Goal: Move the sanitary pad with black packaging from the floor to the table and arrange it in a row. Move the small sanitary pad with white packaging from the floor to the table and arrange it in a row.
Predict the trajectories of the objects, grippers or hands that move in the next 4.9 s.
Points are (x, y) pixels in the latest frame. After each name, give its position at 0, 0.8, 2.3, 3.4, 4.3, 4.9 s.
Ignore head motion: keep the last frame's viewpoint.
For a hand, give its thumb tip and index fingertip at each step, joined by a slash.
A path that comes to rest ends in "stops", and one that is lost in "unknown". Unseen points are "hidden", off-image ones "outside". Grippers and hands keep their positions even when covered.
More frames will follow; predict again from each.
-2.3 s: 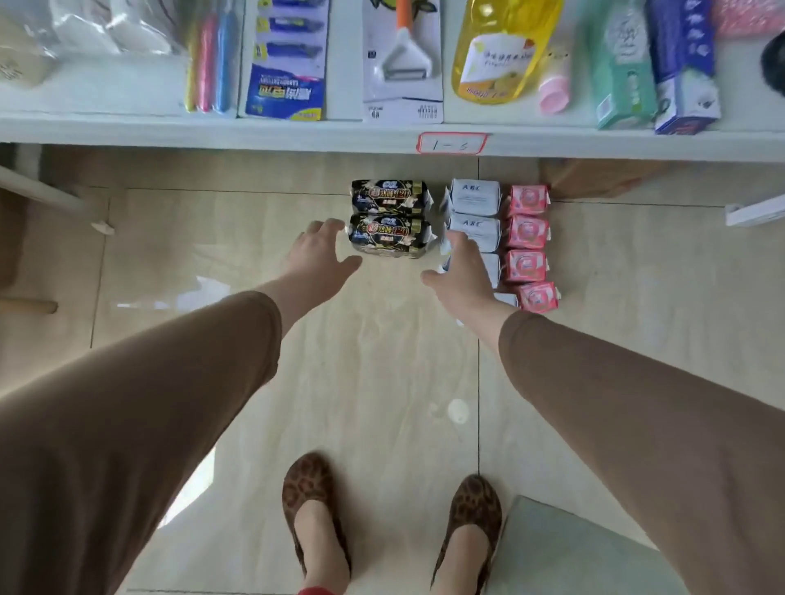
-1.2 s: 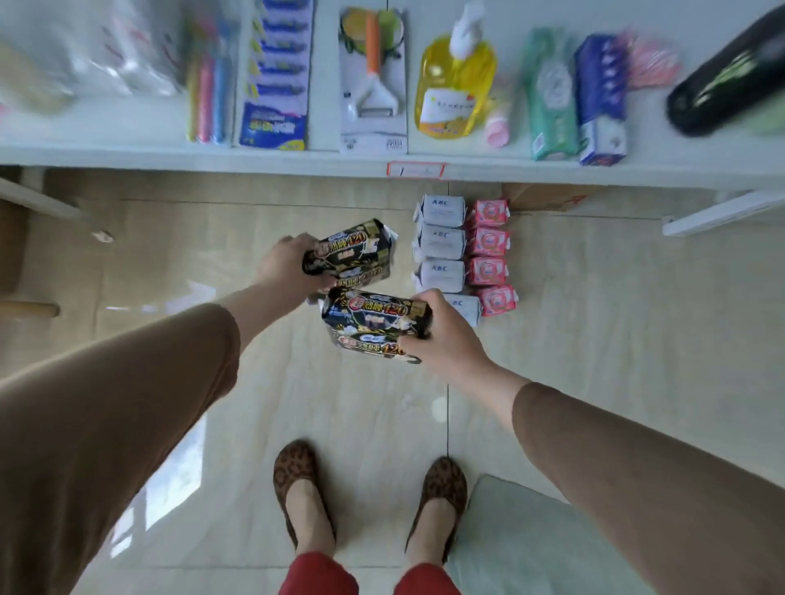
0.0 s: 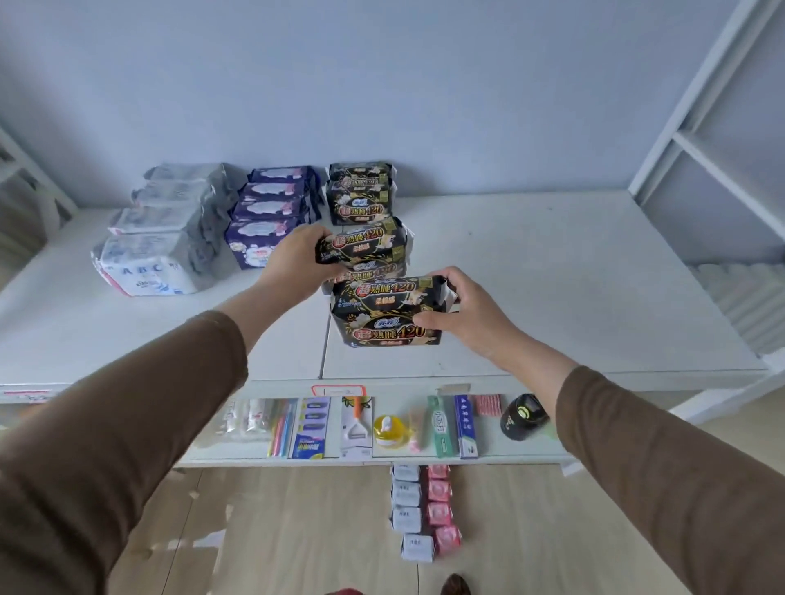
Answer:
black sanitary pad pack: (365, 249) (360, 210) hidden hidden hidden (366, 200)
black sanitary pad pack: (389, 310) (364, 256) (354, 238) stops
small white ABC pad pack: (407, 519) (407, 519) (407, 519) (407, 519) (384, 542) (359, 389)
small white ABC pad pack: (418, 547) (418, 547) (418, 547) (418, 547) (425, 576) (432, 447)
left hand: (345, 269)/(334, 249) (347, 218)/(338, 198) (375, 465)/(375, 445) (394, 539)/(396, 512) (380, 567)/(369, 536) (358, 424)/(340, 376)
right hand: (413, 318)/(423, 288) (387, 264)/(397, 245) (458, 449)/(460, 433) (429, 569)/(426, 536) outside/(437, 555) (447, 480)/(454, 416)

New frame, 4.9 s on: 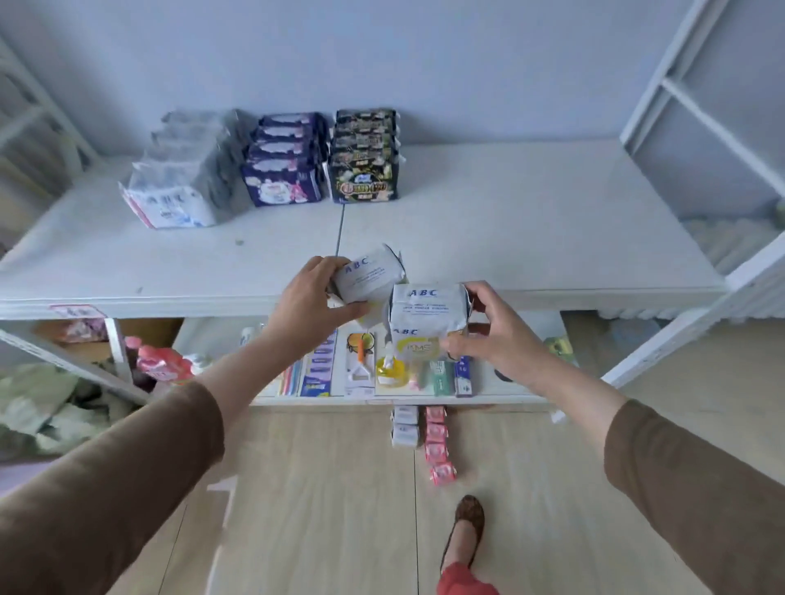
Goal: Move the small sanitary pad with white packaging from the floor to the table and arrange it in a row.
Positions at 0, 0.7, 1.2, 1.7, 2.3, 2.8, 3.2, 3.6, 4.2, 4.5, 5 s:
small white ABC pad pack: (368, 277) (435, 136) (434, 117) stops
small white ABC pad pack: (429, 318) (441, 194) (444, 163) (440, 154) (435, 139) stops
small white ABC pad pack: (405, 415) (405, 415) (405, 415) (405, 415) (405, 415) (405, 415) (405, 415) (405, 415) (405, 415) (406, 412) (395, 435)
small white ABC pad pack: (405, 434) (405, 434) (405, 434) (405, 434) (405, 434) (405, 434) (405, 434) (405, 434) (405, 434) (398, 438) (406, 480)
left hand: (366, 309)/(351, 270) (428, 152)/(420, 128) (427, 121)/(424, 103) (418, 121)/(422, 96) (406, 138)/(401, 121) (402, 248)/(397, 225) (387, 439)/(386, 416) (387, 478)/(384, 457) (391, 429)/(388, 412) (400, 423)/(399, 399) (394, 449)/(387, 429)
right hand: (441, 343)/(449, 295) (453, 200)/(460, 172) (451, 165)/(457, 141) (447, 156)/(456, 134) (451, 149)/(465, 125) (466, 242)/(465, 220) (465, 422)/(462, 405) (444, 466)/(445, 454) (414, 449)/(415, 428) (409, 450)/(410, 430) (411, 496)/(416, 476)

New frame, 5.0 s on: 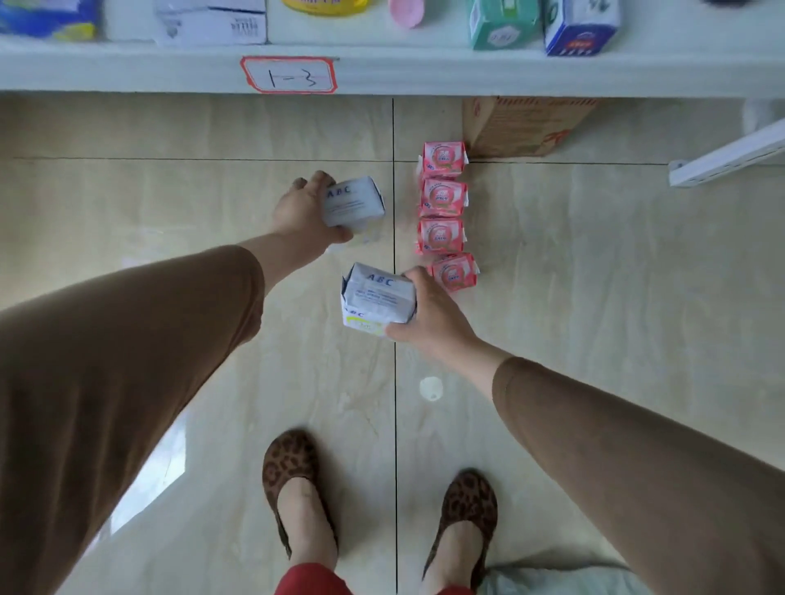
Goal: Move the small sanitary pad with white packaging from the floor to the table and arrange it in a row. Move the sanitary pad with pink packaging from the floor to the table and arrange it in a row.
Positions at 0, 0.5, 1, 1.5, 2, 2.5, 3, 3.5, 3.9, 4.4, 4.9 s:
pink sanitary pad pack: (454, 272) (454, 272) (454, 272) (454, 272) (454, 272) (454, 272) (454, 272) (454, 272) (454, 272) (454, 272) (447, 288)

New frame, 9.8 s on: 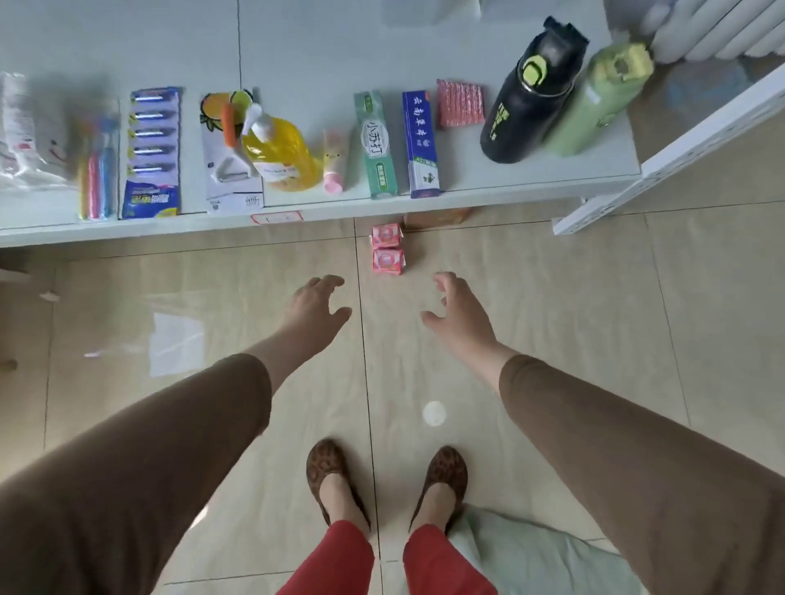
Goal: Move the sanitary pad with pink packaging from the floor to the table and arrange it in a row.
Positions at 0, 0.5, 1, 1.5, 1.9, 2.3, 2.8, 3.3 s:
pink sanitary pad pack: (386, 236) (386, 236) (387, 258) (409, 262) hidden hidden hidden hidden
pink sanitary pad pack: (388, 260) (388, 260) (409, 292) (515, 286) hidden hidden hidden hidden
left hand: (348, 310)/(341, 284) (375, 255)/(372, 231) (390, 272)/(383, 247) (424, 300)/(395, 248) unknown
right hand: (423, 314)/(434, 282) (393, 286)/(397, 250) (414, 305)/(422, 289) (509, 319)/(534, 260) unknown

